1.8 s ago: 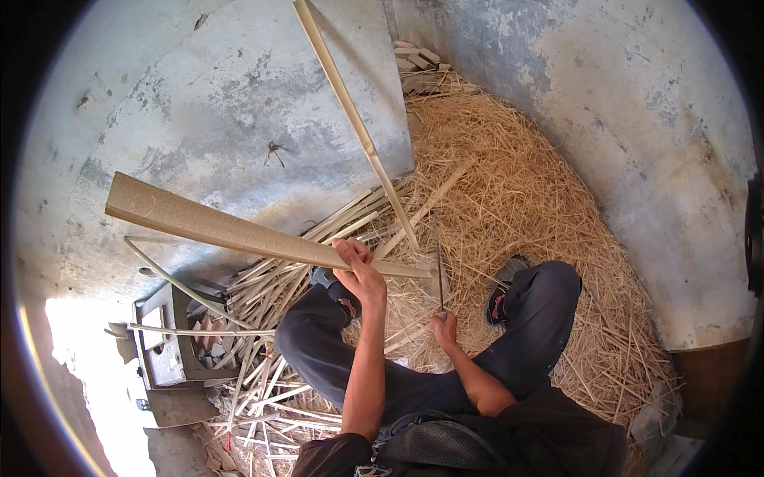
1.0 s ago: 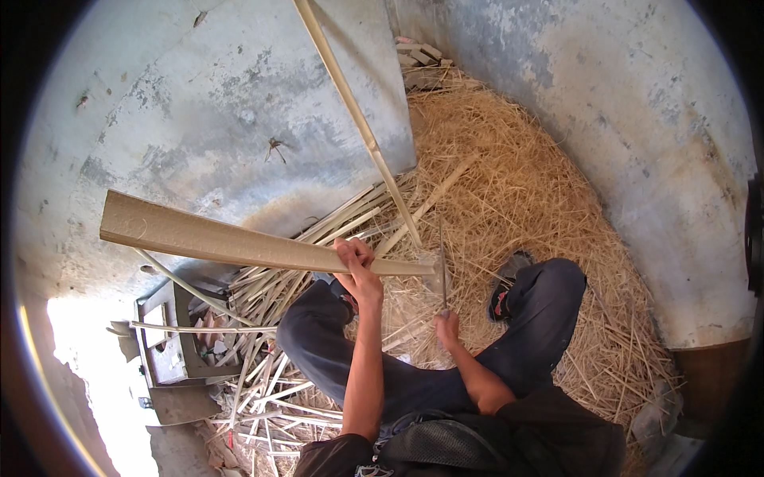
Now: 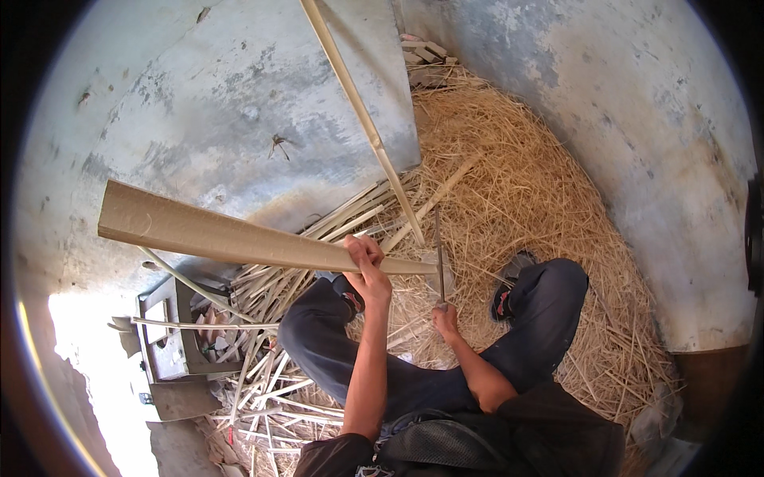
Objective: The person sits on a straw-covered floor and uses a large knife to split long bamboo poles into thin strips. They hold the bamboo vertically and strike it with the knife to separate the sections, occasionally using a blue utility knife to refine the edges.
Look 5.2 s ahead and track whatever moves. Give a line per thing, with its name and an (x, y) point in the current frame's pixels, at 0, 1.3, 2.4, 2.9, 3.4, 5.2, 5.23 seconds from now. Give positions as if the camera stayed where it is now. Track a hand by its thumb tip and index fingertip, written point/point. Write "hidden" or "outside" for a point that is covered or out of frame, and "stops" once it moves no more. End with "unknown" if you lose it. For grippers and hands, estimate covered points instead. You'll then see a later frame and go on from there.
wide split bamboo strip: (330, 256) (332, 251) (241, 276) (302, 297) (366, 289) (336, 266) (338, 264)
large machete knife: (439, 265) (443, 268) (450, 263) (495, 198) (547, 194) (477, 245) (474, 246)
left hand: (351, 241)/(362, 259) (359, 237)/(368, 254) (119, 259)/(150, 280) (147, 325)/(167, 334) (189, 313)/(205, 325) (247, 265)/(283, 265) (259, 260)/(294, 260)
right hand: (434, 313)/(437, 316) (434, 312)/(436, 318) (438, 292)/(435, 296) (467, 240)/(452, 234) (507, 258)/(501, 225) (457, 275)/(457, 277) (456, 276)/(456, 278)

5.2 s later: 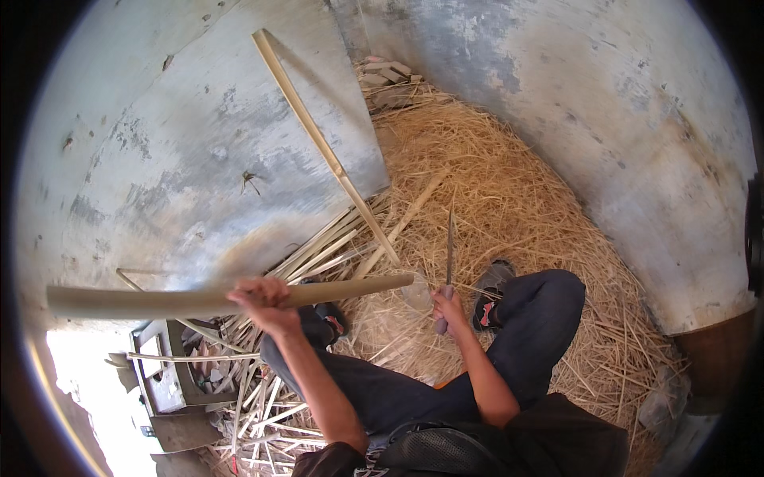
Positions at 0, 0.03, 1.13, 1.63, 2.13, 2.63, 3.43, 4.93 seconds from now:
wide split bamboo strip: (304, 293) (307, 292) (311, 303) (311, 300) (309, 303) (284, 303) (283, 363) (452, 218)
large machete knife: (450, 260) (447, 261) (429, 274) (428, 280) (425, 285) (424, 280) (376, 255) (516, 177)
left hand: (224, 298)/(256, 296) (234, 292)/(266, 291) (329, 305)/(348, 317) (338, 302)/(354, 314) (328, 308)/(349, 317) (296, 304)/(323, 318) (194, 436)/(227, 425) (443, 235)/(409, 206)
right hand: (433, 291)/(433, 293) (432, 292)/(432, 294) (427, 319)/(432, 322) (428, 325)/(431, 327) (426, 326)/(431, 329) (427, 323)/(433, 324) (418, 298)/(420, 288) (457, 228)/(456, 185)

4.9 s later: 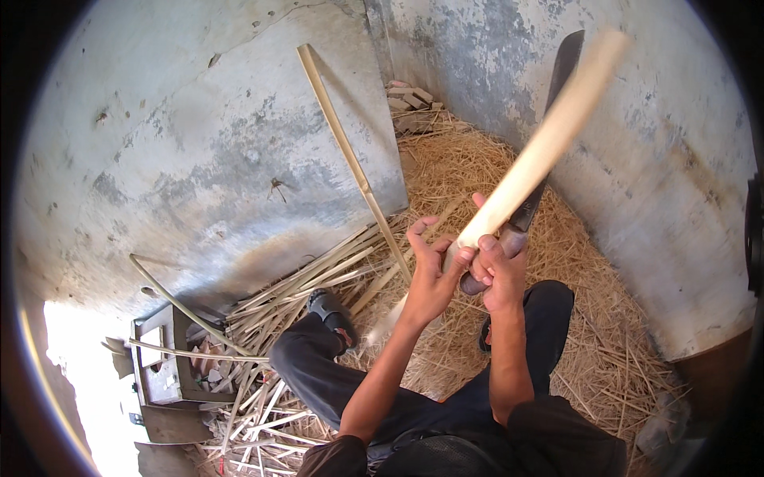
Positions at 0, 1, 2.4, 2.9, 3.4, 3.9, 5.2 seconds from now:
wide split bamboo strip: (475, 231) (366, 279) (330, 218) (367, 210) (337, 232) (321, 259) (308, 276)
large machete knife: (532, 197) (504, 203) (412, 279) (422, 315) (410, 283) stops
left hand: (466, 246)/(437, 220) (273, 315)/(302, 298) (337, 229)/(361, 208) (390, 255)/(396, 249) (355, 255)/(371, 252) (304, 288)/(358, 274) (281, 300)/(361, 298)
right hand: (480, 239)/(480, 202) (478, 233)/(462, 236) (423, 322)/(414, 340) (426, 323)/(421, 341) (424, 318)/(419, 337) (423, 322)/(421, 341) (419, 326)/(424, 343)

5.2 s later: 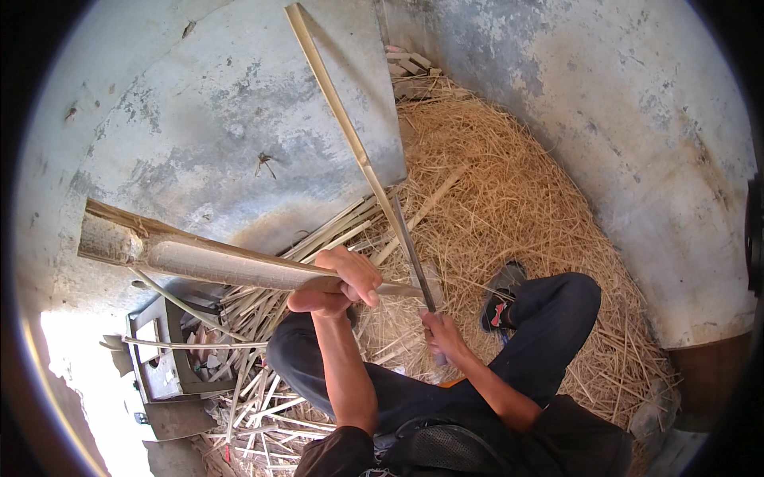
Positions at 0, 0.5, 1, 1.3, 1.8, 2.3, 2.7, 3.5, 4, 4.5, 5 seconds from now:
wide split bamboo strip: (304, 277) (296, 284) (311, 250) (315, 243) (312, 239) (328, 227) (341, 222) (372, 212) (348, 202) (352, 201) (346, 204)
large machete knife: (417, 268) (438, 298) (434, 245) (418, 272) (425, 264) (429, 269) (438, 256) (417, 268) (417, 273) (413, 246) (427, 262)
left hand: (275, 308)/(368, 299) (253, 314)/(332, 306) (313, 266)/(336, 253) (320, 254)/(343, 247) (319, 235)/(342, 241) (336, 231)/(358, 235) (352, 257)/(363, 234) (333, 47)/(323, 112) (309, 97)/(279, 123) (315, 97)/(298, 128) (311, 114)/(277, 127)
right hand: (424, 311)/(429, 329) (434, 329)/(437, 335) (415, 318)/(419, 327) (418, 326)/(423, 330) (418, 320)/(422, 325) (423, 323)/(426, 328) (427, 310)/(432, 318) (415, 321)/(421, 326) (417, 324)/(422, 329) (413, 313)/(418, 319) (423, 318)/(425, 320)

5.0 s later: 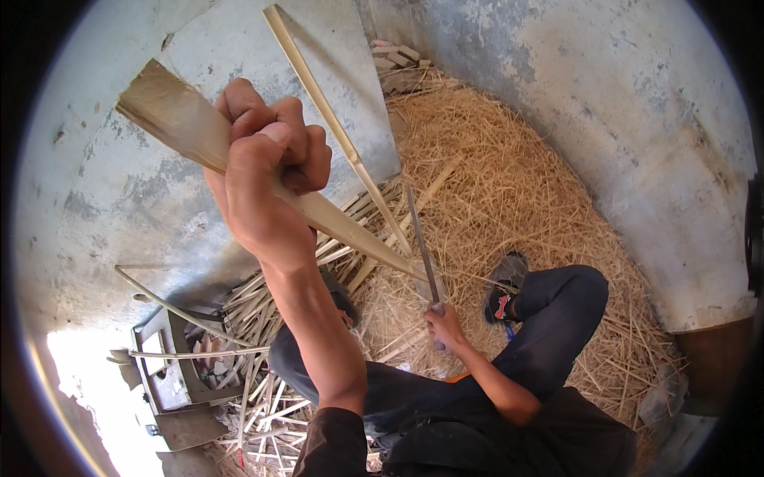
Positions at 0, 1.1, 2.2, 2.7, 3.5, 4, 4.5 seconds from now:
wide split bamboo strip: (325, 216) (326, 228) (335, 239) (313, 267) (335, 274) (342, 276) (340, 288)
large machete knife: (425, 258) (423, 279) (418, 270) (414, 234) (445, 234) (426, 230) (405, 254)
left hand: (280, 125)/(249, 141) (275, 151)/(239, 162) (304, 161)/(255, 162) (220, 255)/(198, 230) (172, 321)/(223, 342) (174, 318)/(229, 343) (223, 326)/(223, 345)
right hand: (424, 315)/(426, 317) (420, 329)/(426, 330) (421, 319)/(424, 322) (417, 310)/(423, 312) (436, 326)/(448, 328) (431, 323)/(436, 325) (421, 324)/(426, 326)

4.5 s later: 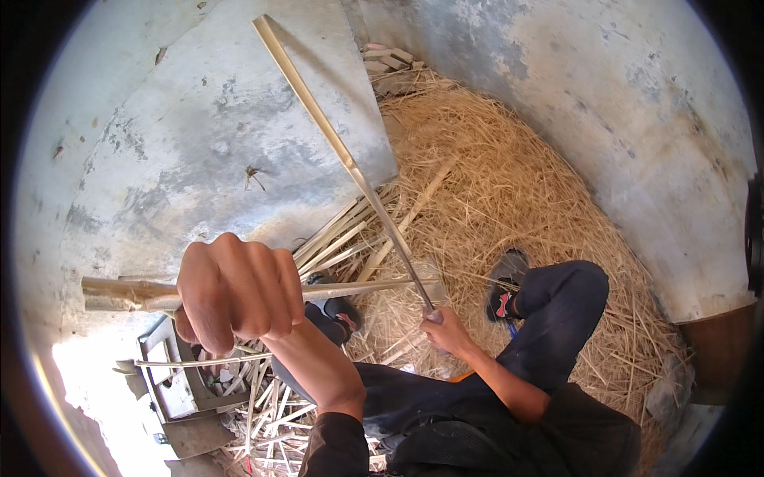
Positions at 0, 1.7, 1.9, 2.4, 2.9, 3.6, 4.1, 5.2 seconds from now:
wide split bamboo strip: (332, 290) (317, 389) (341, 380) (318, 371) (294, 350) (284, 339) (287, 340) (367, 265)
large machete knife: (403, 256) (511, 217) (542, 186) (576, 185) (492, 253) (471, 272) stops
left hand: (221, 328)/(223, 347) outside outside outside outside (197, 476)/(188, 473) (203, 476)/outside (276, 397)/(289, 386)
right hand: (422, 325)/(428, 327) (522, 196)/(526, 205) (562, 183)/(571, 184) (571, 175)/(580, 180) (526, 263)/(531, 267) (439, 264)/(443, 267) (365, 254)/(372, 252) (426, 188)/(421, 197)

